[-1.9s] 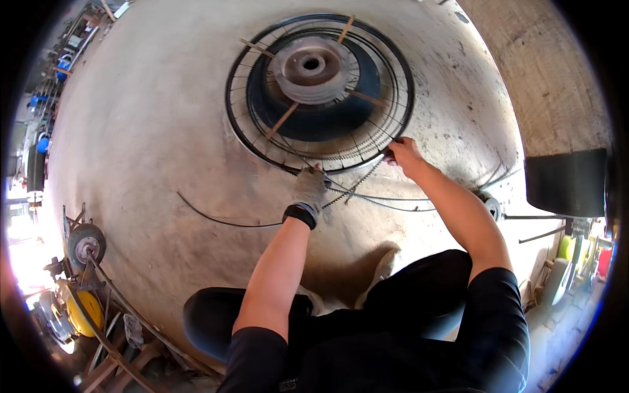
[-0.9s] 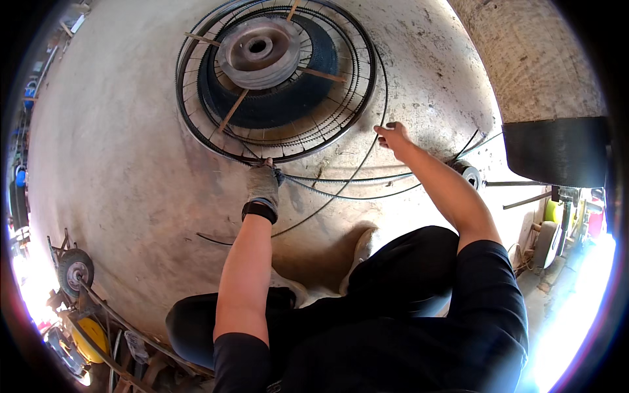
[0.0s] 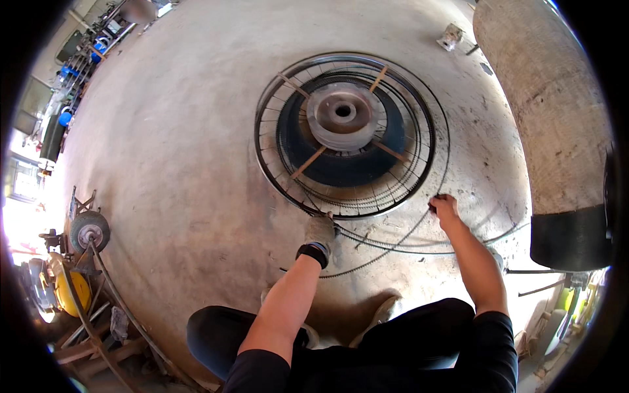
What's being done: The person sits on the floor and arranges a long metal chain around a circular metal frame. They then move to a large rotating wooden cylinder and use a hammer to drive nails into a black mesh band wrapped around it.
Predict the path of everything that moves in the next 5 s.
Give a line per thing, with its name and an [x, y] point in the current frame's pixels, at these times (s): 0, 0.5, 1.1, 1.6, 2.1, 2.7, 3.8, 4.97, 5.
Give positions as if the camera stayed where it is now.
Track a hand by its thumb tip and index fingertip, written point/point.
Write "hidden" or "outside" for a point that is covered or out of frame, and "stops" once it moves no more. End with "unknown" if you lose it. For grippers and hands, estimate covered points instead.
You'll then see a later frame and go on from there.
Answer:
long black toothed belt strip: [448, 138] [447, 137] [426, 83] [280, 45] [233, 132] [255, 129] stops
coiled black toothed belt strip: [342, 233] [335, 235] [334, 239] [341, 239] [343, 235] [339, 225] [282, 206] [316, 228] [318, 230]
left hand: [329, 213]/[325, 218] [322, 210]/[322, 220] [318, 214]/[318, 226] [330, 216]/[330, 228] [331, 215]/[330, 226] [322, 197]/[325, 210] [258, 178]/[262, 188] [286, 205]/[292, 212] [286, 207]/[291, 214]
right hand: [431, 200]/[433, 199] [437, 179]/[444, 177] [438, 207]/[439, 208] [467, 129]/[467, 128] [403, 69]/[408, 72] [393, 267]/[392, 257] [399, 232]/[399, 227] [463, 245]/[471, 242] [464, 243]/[472, 239]

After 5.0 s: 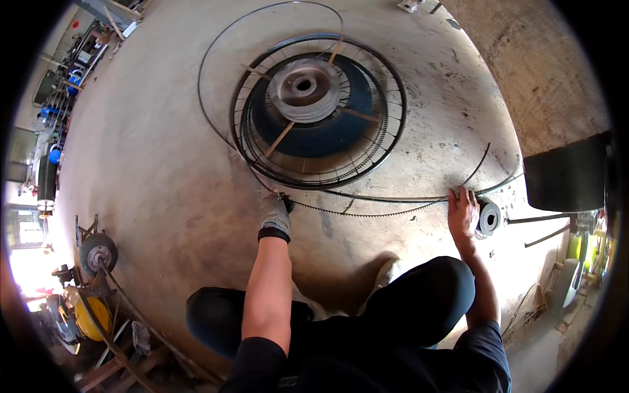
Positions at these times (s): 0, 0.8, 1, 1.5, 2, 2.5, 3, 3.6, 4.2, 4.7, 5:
coiled black toothed belt strip: [300, 203] [328, 214] [342, 214] [340, 210] [360, 213] [363, 208] [358, 209] [354, 215] [351, 212] [348, 206] [344, 203]
left hand: [269, 189]/[276, 194] [287, 199]/[294, 203] [296, 200]/[302, 202] [313, 200]/[320, 203] [324, 204]/[331, 208] [326, 202]/[333, 205] [326, 205]/[334, 207] [324, 209]/[335, 212] [321, 208]/[333, 210] [320, 207]/[333, 209] [314, 204]/[328, 208]
right hand: [449, 192]/[458, 187] [452, 185]/[455, 184] [453, 193]/[451, 192] [455, 211]/[445, 211] [457, 189]/[467, 190] [456, 182]/[458, 177] [432, 148]/[436, 131] [420, 144]/[420, 127] [415, 137]/[415, 122] [412, 137]/[412, 123] [410, 134]/[411, 121]

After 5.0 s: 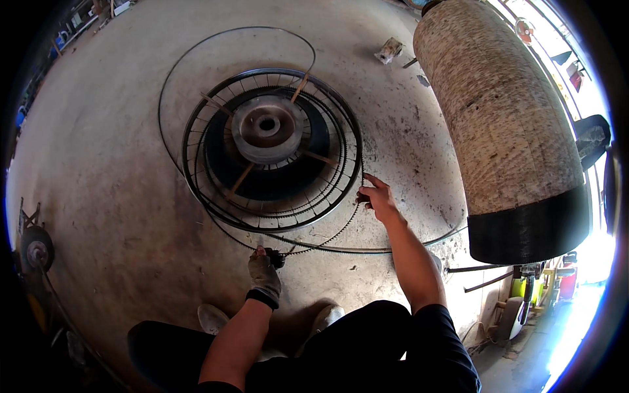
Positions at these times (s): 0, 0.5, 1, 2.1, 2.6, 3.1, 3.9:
long black toothed belt strip: [168, 150] [168, 150] [168, 150] [169, 193] [164, 263] [93, 249] [107, 252]
coiled black toothed belt strip: [291, 253] [279, 227] [261, 216] [265, 206] [251, 211] stops
left hand: [257, 245]/[270, 250] [251, 232]/[261, 238] [217, 221]/[221, 226] [193, 213]/[190, 210] [166, 274]/[164, 268] [84, 236]/[85, 232] [99, 236]/[98, 233]
right hand: [363, 188]/[365, 175] [350, 168]/[352, 156] [336, 165]/[344, 155] [341, 176]/[341, 178] [347, 234]/[349, 229] [347, 256]/[355, 250] [347, 289]/[352, 282]

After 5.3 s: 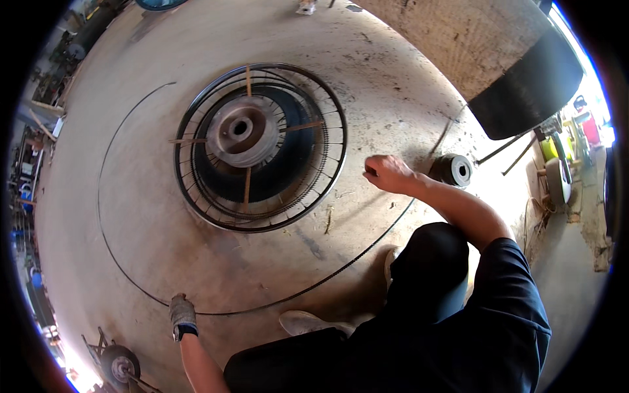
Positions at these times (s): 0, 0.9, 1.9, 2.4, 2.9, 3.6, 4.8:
long black toothed belt strip: [201, 314] [297, 272] stops
coiled black toothed belt strip: [270, 211] [299, 193] [352, 212] [363, 209] [362, 189] [343, 195] [330, 178]
left hand: [185, 300]/[183, 295] [289, 215]/[282, 196] [334, 229]/[333, 217] [348, 220]/[348, 214] [381, 194]/[378, 190] [401, 171]/[398, 173] [200, 181]/[196, 186]
right hand: [367, 175]/[372, 171] [311, 151]/[313, 152] [401, 166]/[399, 168] [429, 155]/[426, 158] [427, 189]/[419, 190] [413, 161]/[409, 163] [379, 157]/[378, 158]

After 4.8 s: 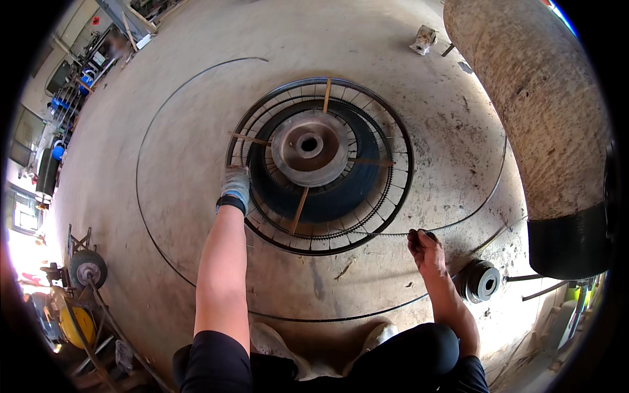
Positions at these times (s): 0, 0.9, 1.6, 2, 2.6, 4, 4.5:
coiled black toothed belt strip: [364, 234] [329, 262] [350, 254] [357, 252] [363, 263] [378, 253] [390, 245]
spoked wheel reel with metal pulley hub: [310, 148] [300, 149] [309, 140] [299, 138] [304, 136] [329, 141] [328, 130]
left hand: [243, 168]/[237, 170] [253, 224]/[241, 223] [297, 238]/[298, 244] [294, 235]/[296, 238] [278, 242]/[276, 243] [361, 238]/[361, 243] [381, 240]/[382, 244]
right hand: [420, 233]/[418, 233] [432, 240]/[425, 242] [480, 238]/[476, 239] [482, 222]/[478, 223] [473, 213]/[467, 215] [502, 217]/[503, 219] [474, 233]/[470, 224]

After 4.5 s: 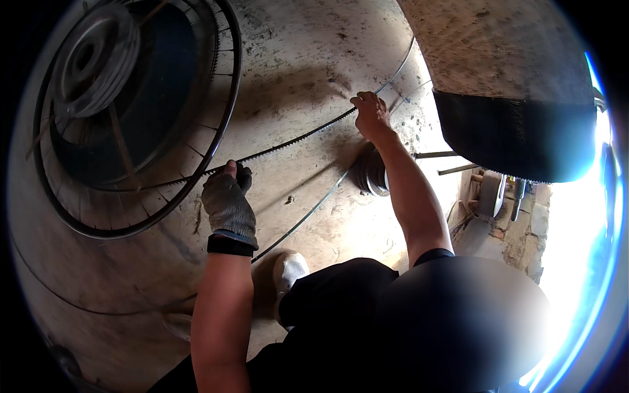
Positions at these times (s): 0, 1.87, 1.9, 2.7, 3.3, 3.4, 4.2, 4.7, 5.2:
coiled black toothed belt strip: [246, 158] [240, 188] [238, 185] [242, 161] [241, 179] [240, 184] [235, 195] [233, 197] [228, 198]
left hand: [227, 160]/[233, 164] [258, 180]/[262, 179] [256, 176]/[262, 175] [257, 150]/[261, 152] [259, 169]/[261, 165] [260, 174]/[262, 169] [250, 189]/[253, 183] [247, 194]/[252, 187] [239, 196]/[245, 191]
right hand: [361, 111]/[353, 100] [379, 116]/[372, 106] [378, 117]/[371, 107] [365, 106]/[359, 99] [369, 113]/[363, 108] [369, 114]/[363, 108] [370, 119]/[363, 113] stops

